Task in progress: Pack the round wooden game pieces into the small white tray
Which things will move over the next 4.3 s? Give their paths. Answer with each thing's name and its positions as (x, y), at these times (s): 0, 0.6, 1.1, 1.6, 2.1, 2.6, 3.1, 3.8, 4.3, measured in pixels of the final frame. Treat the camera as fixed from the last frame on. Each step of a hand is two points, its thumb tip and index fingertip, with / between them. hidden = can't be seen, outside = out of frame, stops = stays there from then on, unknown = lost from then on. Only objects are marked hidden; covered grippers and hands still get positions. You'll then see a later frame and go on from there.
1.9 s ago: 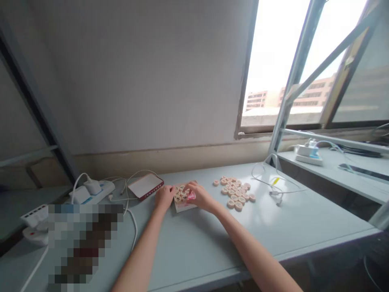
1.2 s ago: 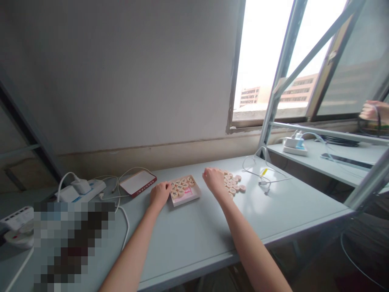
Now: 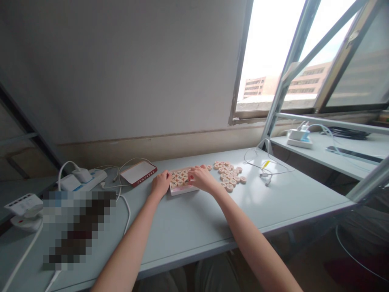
round wooden game piece: hidden hidden (198, 169) (195, 178) (193, 181) (193, 181) (193, 181) hidden hidden
round wooden game piece: hidden hidden hidden hidden hidden hidden (217, 194) (175, 189) (173, 188)
right hand: (189, 181)/(191, 181) (219, 176)/(219, 173) (197, 169)/(199, 167) (193, 182)/(196, 178) (208, 164)/(209, 160) (208, 168)/(208, 162) (221, 194)/(215, 190) (172, 191)/(173, 184) (208, 184)/(204, 182)

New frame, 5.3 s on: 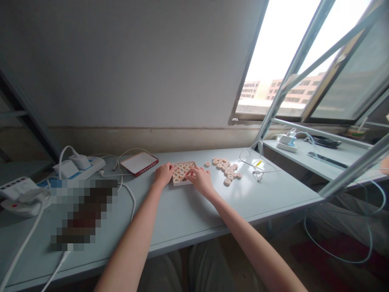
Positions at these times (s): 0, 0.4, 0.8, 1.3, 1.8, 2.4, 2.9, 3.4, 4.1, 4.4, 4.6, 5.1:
round wooden game piece: (227, 182) (227, 182) (227, 180) (199, 175) (189, 178) (189, 178) (189, 178) (189, 178) (189, 178) (189, 178) hidden hidden
round wooden game piece: hidden hidden hidden hidden (231, 179) (231, 179) (216, 180) (197, 175) (196, 178) (196, 178) hidden hidden
round wooden game piece: (207, 164) (207, 164) (207, 164) (207, 164) (207, 164) (207, 164) (207, 164) (207, 164) (206, 164) (206, 163) (187, 160) hidden
right hand: (186, 175)/(188, 175) (187, 175)/(189, 179) (227, 180)/(224, 178) (200, 179)/(199, 174) (196, 175)/(198, 178) (233, 179)/(231, 177) (217, 179)/(218, 179) (197, 176)/(197, 176) (207, 165)/(205, 162) (205, 162)/(206, 164) (188, 161)/(189, 160) (199, 156)/(197, 154)

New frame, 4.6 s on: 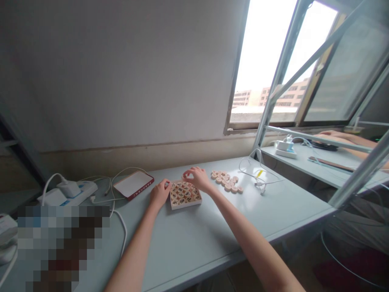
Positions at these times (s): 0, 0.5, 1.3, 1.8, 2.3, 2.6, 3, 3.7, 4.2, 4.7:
round wooden game piece: hidden hidden (196, 176) (182, 181) stops
round wooden game piece: hidden hidden hidden hidden hidden hidden hidden (214, 178) (213, 178) (185, 180)
right hand: (185, 179)/(186, 178) (197, 172)/(194, 169) (195, 176)/(193, 174) (182, 184)/(180, 183) (182, 185)/(180, 183) (182, 185)/(180, 182) (182, 186)/(180, 183) (183, 183)/(181, 179) (214, 176)/(212, 178) (189, 184)/(184, 180)

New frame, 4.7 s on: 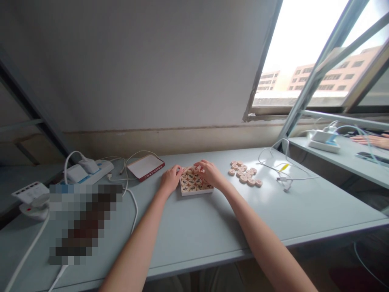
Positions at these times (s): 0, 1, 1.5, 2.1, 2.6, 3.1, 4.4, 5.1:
round wooden game piece: (232, 172) (231, 173) (204, 169) (206, 167) (206, 167) hidden hidden hidden
round wooden game piece: hidden hidden hidden hidden (216, 161) (187, 169) (187, 171) hidden
round wooden game piece: hidden hidden hidden hidden hidden hidden (219, 166) (194, 167)
left hand: (182, 169)/(182, 170) (182, 169)/(181, 171) (179, 171)/(178, 180) (182, 176)/(177, 185) (184, 173)/(182, 182) (186, 171)/(184, 179) (190, 175)/(184, 184) (189, 173)/(185, 180)
right hand: (199, 171)/(194, 166) (234, 171)/(230, 170) (203, 169)/(204, 167) (233, 164)/(230, 157) (218, 161)/(216, 156) (192, 173)/(189, 169) (223, 168)/(219, 165) (195, 172)/(194, 168)

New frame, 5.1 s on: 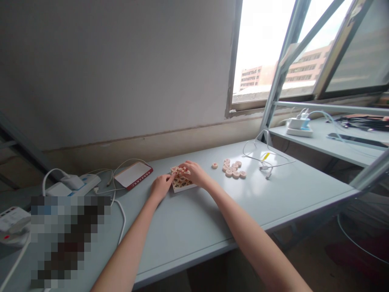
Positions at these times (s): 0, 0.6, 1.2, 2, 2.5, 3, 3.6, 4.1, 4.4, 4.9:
round wooden game piece: (215, 165) (202, 154) (189, 164) (190, 167) (187, 170) hidden hidden hidden hidden hidden
round wooden game piece: hidden hidden hidden hidden (207, 164) (199, 165) (194, 167) stops
round wooden game piece: hidden hidden hidden hidden hidden (213, 157) (213, 157) (213, 157) (210, 160) (205, 165)
right hand: (180, 173)/(179, 169) (203, 158)/(201, 155) (192, 167)/(187, 163) (192, 170)/(191, 167) (210, 164)/(208, 163) (204, 169)/(198, 166) (194, 171)/(194, 167) (194, 171)/(193, 165) (210, 161)/(208, 155) (208, 165)/(206, 167)

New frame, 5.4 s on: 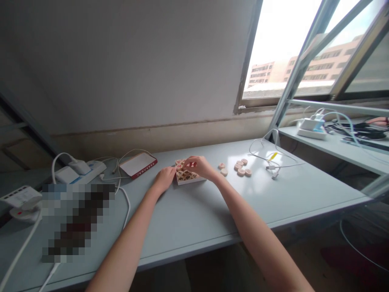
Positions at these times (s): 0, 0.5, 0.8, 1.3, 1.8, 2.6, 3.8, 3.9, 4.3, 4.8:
round wooden game piece: (185, 165) (186, 170) (188, 168) (179, 170) (179, 172) (180, 172) hidden hidden hidden hidden
round wooden game piece: (222, 166) (222, 166) (222, 166) (222, 166) (222, 166) (201, 161) (187, 164) (185, 168) (187, 171) (186, 172)
right hand: (186, 168)/(184, 168) (192, 172)/(190, 169) (194, 173)/(191, 169) (186, 171)/(183, 172) (186, 171)/(184, 172) (198, 162)/(201, 166) (188, 170)/(187, 167) (187, 172)/(186, 170) (189, 172)/(189, 167) (207, 163)/(212, 159)

